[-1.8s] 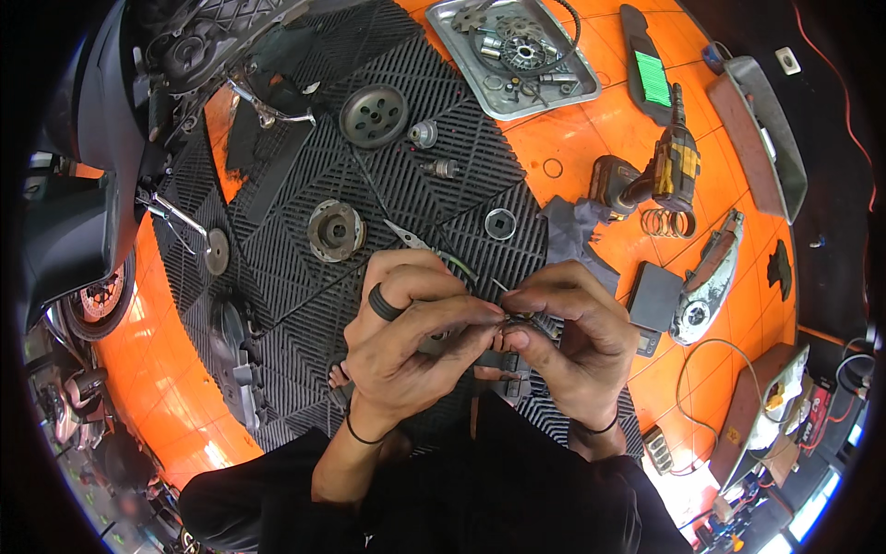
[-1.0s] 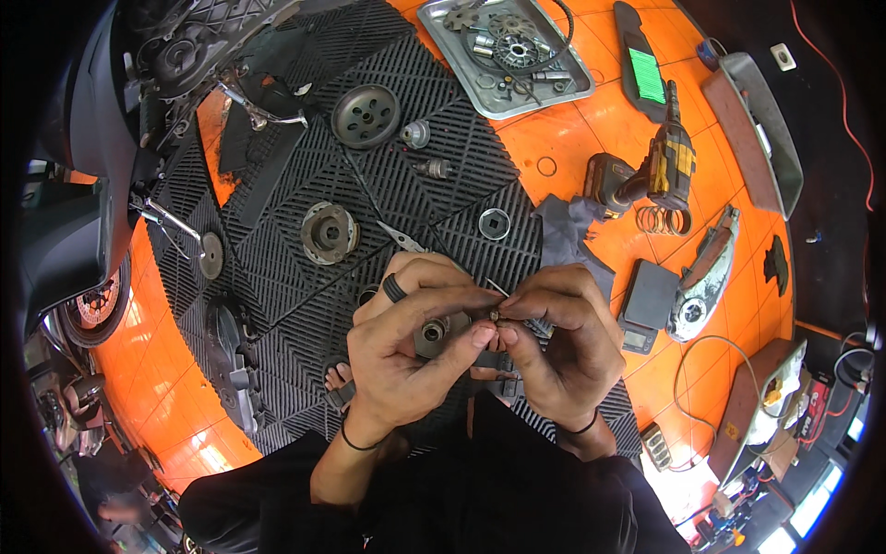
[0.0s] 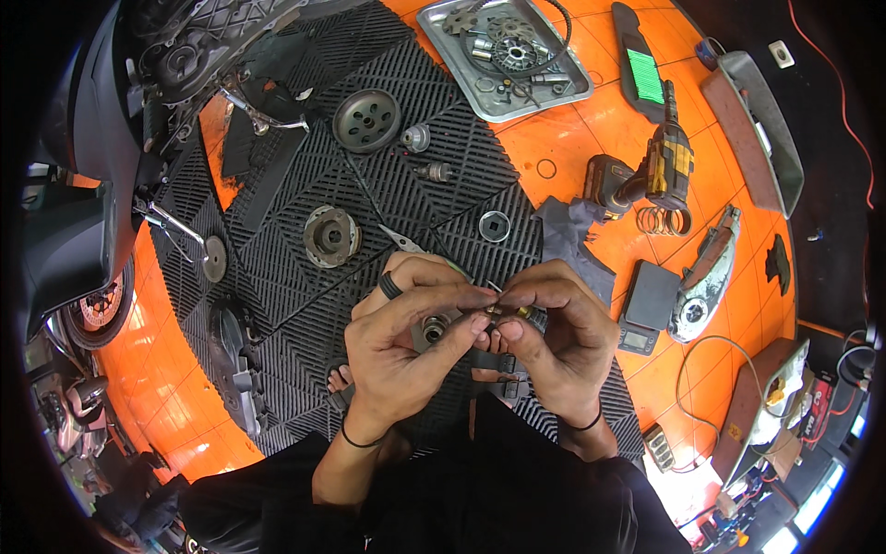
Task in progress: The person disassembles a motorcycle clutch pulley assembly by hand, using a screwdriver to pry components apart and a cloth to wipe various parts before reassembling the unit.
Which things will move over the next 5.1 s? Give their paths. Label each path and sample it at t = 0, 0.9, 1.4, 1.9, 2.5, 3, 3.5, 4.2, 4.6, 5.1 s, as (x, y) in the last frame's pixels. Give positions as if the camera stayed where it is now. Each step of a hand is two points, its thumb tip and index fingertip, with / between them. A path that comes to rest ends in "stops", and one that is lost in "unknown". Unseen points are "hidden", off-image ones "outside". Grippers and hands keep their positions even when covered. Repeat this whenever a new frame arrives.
round metal clutch pulley with central hub: (435, 328) (435, 328) (435, 328) (435, 328) (435, 328) (435, 328) (392, 313) (390, 313) (406, 315) (392, 311)
small metal guide pin: (494, 312) (485, 310) (481, 312) (491, 298) (544, 198) (562, 163) stops
left hand: (481, 320)/(481, 293) (477, 326)/(468, 296) (475, 326)/(469, 298) (457, 307)/(448, 266) (353, 261)/(355, 246) (410, 327)/(390, 331) (443, 339)/(409, 322) (420, 346)/(417, 298) (432, 345)/(427, 293) (433, 337)/(398, 317)
right hand: (489, 328)/(507, 298) (485, 319)/(499, 297) (481, 319)/(500, 300) (495, 295)/(509, 281) (573, 167)/(579, 165) (565, 168)/(572, 159) (454, 347)/(469, 298) (458, 349)/(469, 311) (478, 351)/(485, 320) (465, 329)/(465, 300)

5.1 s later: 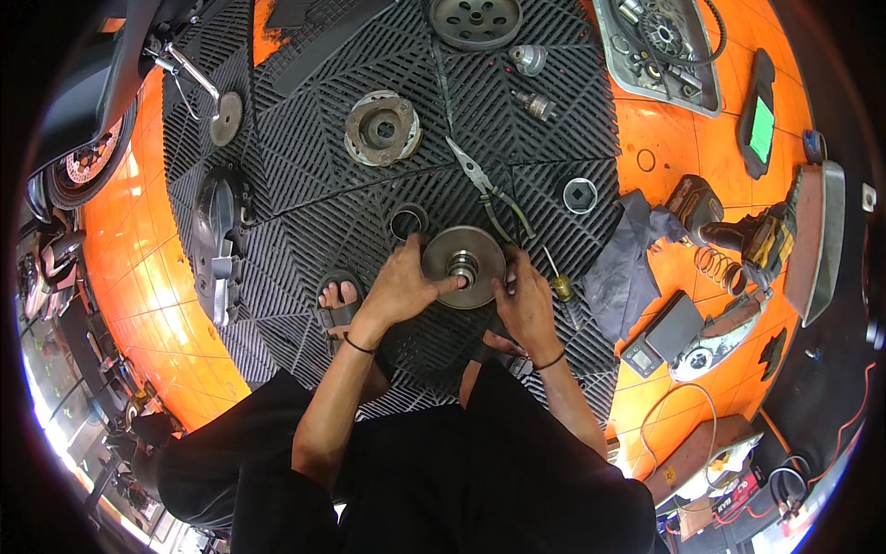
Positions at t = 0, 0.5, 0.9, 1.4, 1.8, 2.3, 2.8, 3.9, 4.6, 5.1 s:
left hand: (462, 282)/(425, 243) (457, 265)/(435, 214) (458, 264)/(437, 216) (462, 272)/(452, 216) stops
right hand: (495, 282)/(507, 252) (488, 259)/(490, 239) (480, 259)/(475, 242) (481, 269)/(478, 253) stops

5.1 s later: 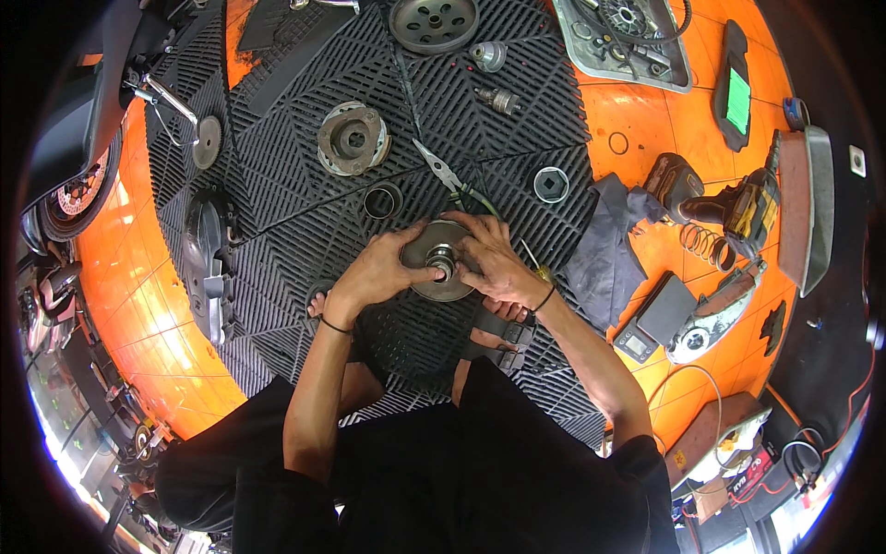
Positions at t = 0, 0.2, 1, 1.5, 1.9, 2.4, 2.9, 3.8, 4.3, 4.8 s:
right hand: (458, 271)/(459, 255) (459, 272)/(459, 258) (459, 272)/(458, 257) (460, 273)/(459, 256) (460, 270)/(461, 253) (464, 272)/(464, 236) (464, 270)/(463, 237) (463, 272)/(463, 236) (462, 272)/(461, 239) (463, 270)/(461, 245)

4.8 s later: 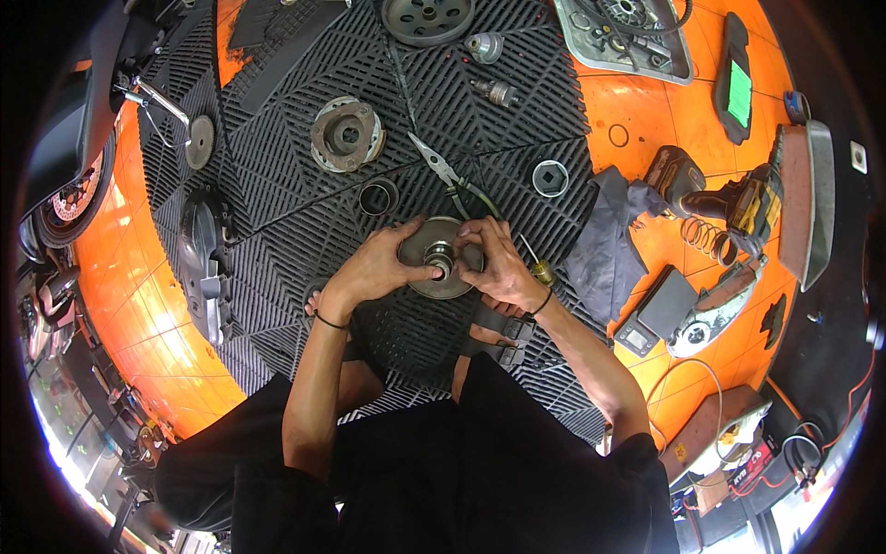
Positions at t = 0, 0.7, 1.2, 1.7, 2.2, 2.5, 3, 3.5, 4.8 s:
yellow and black handled screwdriver: (541, 271) (542, 271) (500, 299) (494, 298) (484, 298) (484, 299) (478, 288) (463, 270) hidden
left hand: (440, 278)/(421, 216) (441, 276)/(415, 224) (440, 276)/(423, 217) (438, 275)/(420, 221) (435, 272)/(416, 215) (437, 271)/(413, 217) (432, 266)/(413, 212) (433, 267)/(410, 218) (431, 259)/(411, 209)
right hand: (462, 266)/(459, 240) (537, 276)/(550, 250) (519, 323)/(504, 281) (488, 319)/(478, 283) (479, 321)/(469, 282) (485, 322)/(466, 283) (478, 308)/(471, 277) (479, 308)/(473, 274) (480, 221)/(485, 182)

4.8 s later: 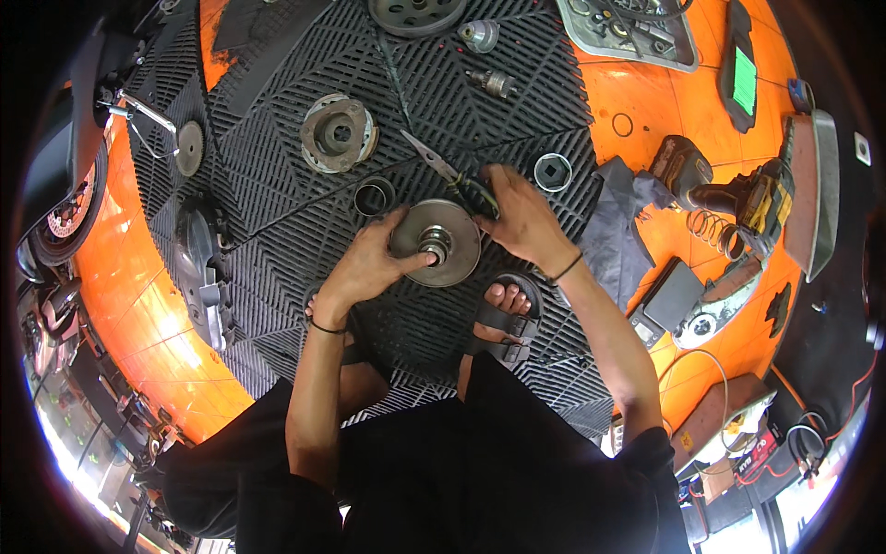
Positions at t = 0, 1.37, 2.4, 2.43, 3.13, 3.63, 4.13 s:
green-handled long-nose pliers: (451, 176) (509, 236) stops
right hand: (480, 217)/(483, 176) (553, 252)/(538, 234) (552, 242)/(541, 227) (552, 242)/(541, 227) (557, 249)/(548, 235) (552, 244)/(542, 228) (550, 242)/(542, 228)

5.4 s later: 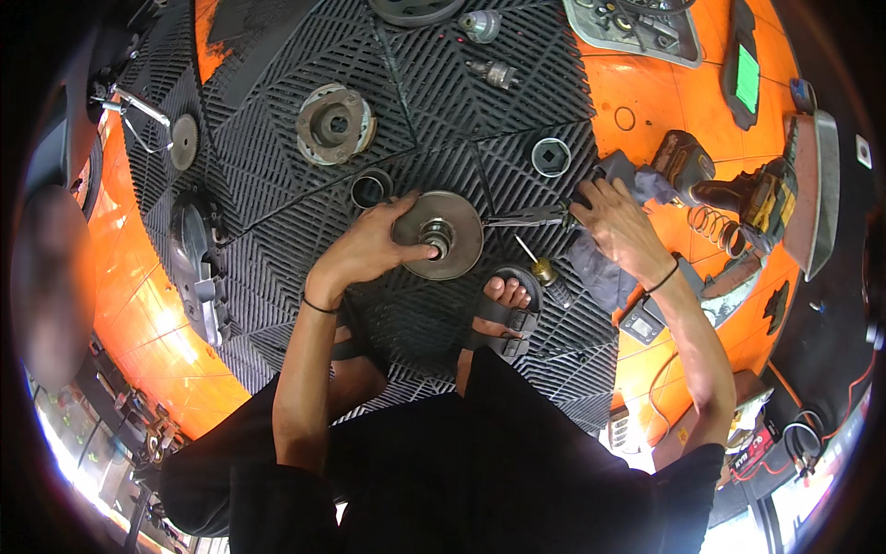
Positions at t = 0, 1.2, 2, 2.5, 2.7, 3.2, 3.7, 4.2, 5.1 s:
round metal clutch pulley with central hub: (439, 235) (437, 233) (475, 181) (480, 176) (488, 175) (498, 175) stops
green-handled long-nose pliers: (547, 215) (632, 193) (515, 256) (519, 253) (515, 255) (511, 240) (508, 237) (506, 239) (497, 241)
small metal guide pin: (486, 224) (651, 140) stops
left hand: (436, 255)/(413, 197) (427, 254)/(404, 192) (476, 185)/(429, 174) (488, 174)/(451, 168) (497, 161)/(466, 161) (502, 155)/(491, 163) (498, 155)/(492, 165) stops
right hand: (589, 223)/(577, 210) (618, 230)/(608, 204) (507, 311)/(492, 298) (515, 301)/(505, 289) (519, 309)/(508, 294) (528, 310)/(510, 296) (530, 309)/(521, 296) (525, 307)/(523, 293) (497, 311)/(494, 291)

